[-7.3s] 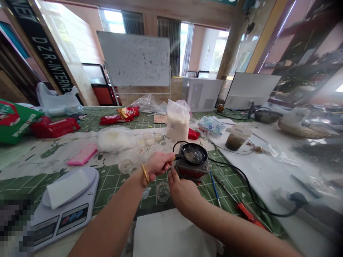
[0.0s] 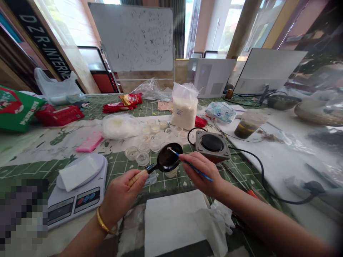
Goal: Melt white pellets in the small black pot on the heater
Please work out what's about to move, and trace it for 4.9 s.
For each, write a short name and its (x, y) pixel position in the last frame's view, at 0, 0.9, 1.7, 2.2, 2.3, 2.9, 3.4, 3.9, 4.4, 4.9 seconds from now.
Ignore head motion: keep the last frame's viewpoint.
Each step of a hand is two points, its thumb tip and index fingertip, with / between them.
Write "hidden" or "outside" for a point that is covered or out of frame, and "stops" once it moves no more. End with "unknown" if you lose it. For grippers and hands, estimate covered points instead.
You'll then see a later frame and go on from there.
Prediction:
thin blue-handled brush: (190, 166) (188, 173) (187, 176) (188, 175) (191, 173) (191, 175) (194, 171) (195, 171) (195, 171) (190, 173)
left hand: (147, 174)/(145, 178) (147, 176)/(144, 178) (148, 177)/(146, 178) (148, 180)/(146, 178) (149, 180)/(147, 179) (151, 182)/(148, 180) stops
right hand: (186, 167)/(179, 158) (185, 175)/(175, 168) (184, 174)/(176, 170) (184, 177)/(175, 176) (185, 174)/(176, 172) (186, 176)/(178, 174) (186, 173)/(179, 170) (187, 171)/(181, 168) (187, 170)/(181, 168) (184, 172)/(179, 174)

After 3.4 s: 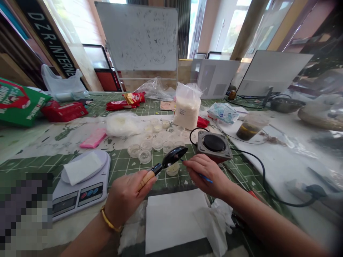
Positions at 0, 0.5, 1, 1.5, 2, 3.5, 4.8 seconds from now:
thin blue-handled brush: (195, 171) (196, 170) (197, 170) (191, 172) (187, 173) (191, 171) (189, 170)

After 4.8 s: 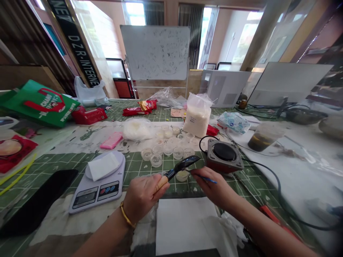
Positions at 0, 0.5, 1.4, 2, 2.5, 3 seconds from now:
small black pot with wooden handle: (186, 163) (186, 162) (185, 161) (170, 147) (161, 149) (138, 157)
thin blue-handled brush: (200, 176) (207, 171) (199, 178) (224, 192) (231, 199) hidden
left hand: (167, 184)/(164, 181) (166, 183)/(163, 180) (165, 183)/(163, 183) (147, 161)/(149, 173) (152, 183)/(151, 192) (158, 185)/(156, 197)
right hand: (197, 176)/(192, 174) (198, 172)/(192, 170) (197, 177)/(191, 177) (226, 194)/(210, 186) (242, 195)/(218, 187) (187, 182)/(186, 160)

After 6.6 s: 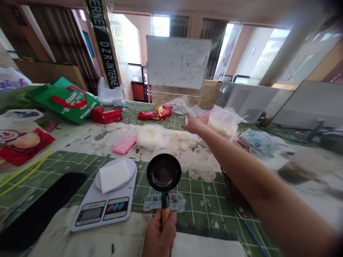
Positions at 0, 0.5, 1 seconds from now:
left hand: (177, 209)/(173, 220) (180, 214)/(172, 227) (178, 212)/(171, 222)
right hand: (181, 126)/(186, 115) (231, 134)/(231, 119) (180, 134)/(181, 134)

